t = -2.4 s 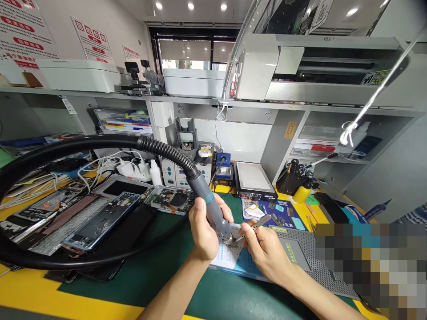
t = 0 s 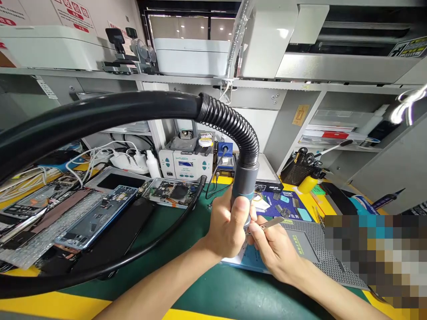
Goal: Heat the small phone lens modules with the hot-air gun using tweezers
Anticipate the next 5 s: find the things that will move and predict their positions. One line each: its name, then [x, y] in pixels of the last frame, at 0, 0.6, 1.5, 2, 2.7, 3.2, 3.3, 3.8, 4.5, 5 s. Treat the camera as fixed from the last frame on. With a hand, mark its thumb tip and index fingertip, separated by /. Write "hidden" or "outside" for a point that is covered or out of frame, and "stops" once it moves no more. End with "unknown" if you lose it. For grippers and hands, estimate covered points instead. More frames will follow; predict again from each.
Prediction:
gray hot-air gun with black hose: [243, 196] [237, 193] [237, 193] [234, 191] [233, 191] stops
left hand: [240, 196]/[253, 214] [232, 193]/[249, 210] [231, 194]/[248, 210] [228, 191]/[246, 210] [227, 191]/[245, 208] [226, 192]/[245, 209] [226, 191]/[245, 208] [228, 191]/[246, 209] [221, 191]/[245, 211] [224, 195]/[246, 212]

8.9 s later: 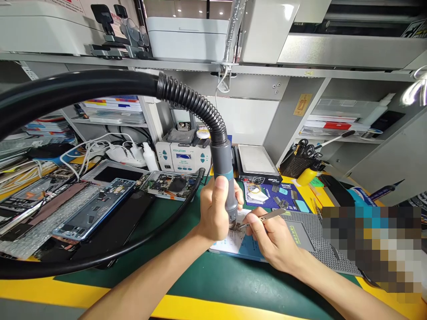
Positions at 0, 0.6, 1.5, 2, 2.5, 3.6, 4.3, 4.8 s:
gray hot-air gun with black hose: [224, 178] [223, 177] [226, 180] [225, 180] [206, 178] [186, 177] [184, 176] [190, 178]
metal tweezers: [260, 219] [261, 219] [258, 221] [260, 219] [262, 211] [267, 199] [261, 206] [264, 201]
small phone camera lens module: [236, 228] [236, 228] [236, 228] [236, 228] [237, 226] [236, 209] [230, 226] [230, 226]
left hand: [217, 177]/[238, 197] [217, 175]/[238, 195] [222, 179]/[240, 200] [220, 179]/[238, 199] [197, 167]/[223, 186] [177, 169]/[208, 187] [177, 170]/[207, 188] [181, 170]/[210, 187]
right hand: [251, 216]/[249, 236] [251, 216]/[248, 236] [247, 220]/[248, 239] [251, 215]/[250, 235] [251, 204]/[252, 227] [254, 198]/[256, 216] [246, 205]/[252, 226] [253, 194]/[253, 216]

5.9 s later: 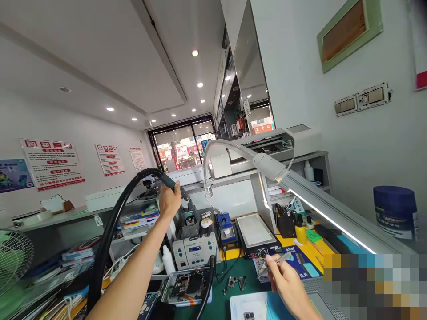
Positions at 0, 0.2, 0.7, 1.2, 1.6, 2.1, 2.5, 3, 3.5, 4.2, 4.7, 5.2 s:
gray hot-air gun with black hose: [173, 187] [177, 189] [181, 195] stops
metal tweezers: [278, 261] [281, 259] [285, 253] [280, 250] [291, 258] [288, 277] stops
small white cleaning wipe: [266, 269] [266, 269] [266, 269] [266, 269] [266, 269] [267, 263] [238, 283] [239, 282] [262, 256] [238, 274] [299, 212] hidden
left hand: [180, 184]/[174, 181] [184, 190]/[178, 187] [189, 195]/[183, 193] [233, 278]/[234, 287] [229, 283]/[231, 291] [225, 282]/[228, 287] [235, 284]/[241, 289] [231, 275]/[238, 290] [231, 286]/[235, 286] [236, 269]/[242, 285] [237, 279]/[243, 287] [236, 280]/[242, 290]
right hand: [267, 256]/[272, 275] [268, 255]/[273, 275] [271, 248]/[277, 268] [277, 248]/[276, 253] [306, 284]/[291, 276] [266, 267]/[272, 266] [236, 288]/[243, 290] [231, 282]/[230, 277] [250, 256]/[254, 258] [234, 281]/[229, 272] [291, 210]/[294, 208] unknown

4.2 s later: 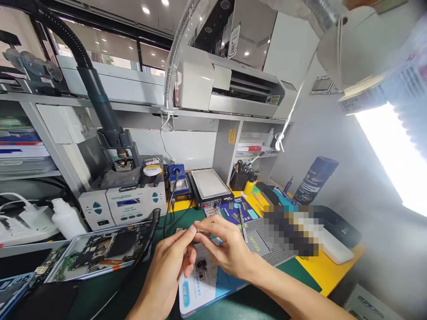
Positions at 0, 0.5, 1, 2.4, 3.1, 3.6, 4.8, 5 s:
small white cleaning wipe: [195, 228] [258, 170] hidden [202, 257] [204, 260] [199, 261] [256, 171] [256, 170]
left hand: [200, 226]/[201, 240] [200, 237]/[205, 243] [200, 240]/[204, 248] [193, 270]/[188, 274] [192, 269]/[189, 275] [191, 268]/[187, 277] [193, 274]/[193, 274] [193, 274]/[192, 273]
right hand: [196, 241]/[189, 230] [256, 167]/[257, 166] unknown

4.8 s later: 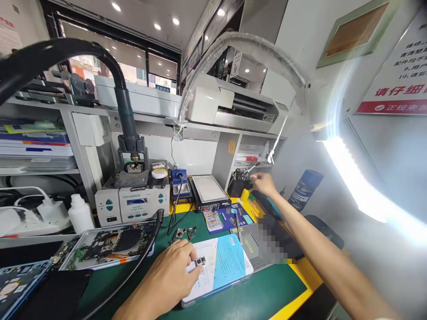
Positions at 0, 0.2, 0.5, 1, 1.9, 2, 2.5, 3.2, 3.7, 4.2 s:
small white cleaning wipe: [252, 179] [252, 178] [251, 178] [207, 244] [208, 249] [208, 249] [206, 254] [203, 251] [205, 249] [207, 250]
right hand: [249, 176]/[251, 174] [248, 175]/[250, 174] [248, 174]/[250, 173] [202, 247]/[203, 251] [207, 253]/[204, 258] [207, 255]/[204, 259] [205, 258]/[201, 264] [202, 255]/[199, 260] [204, 252]/[202, 258] [207, 255]/[204, 261]

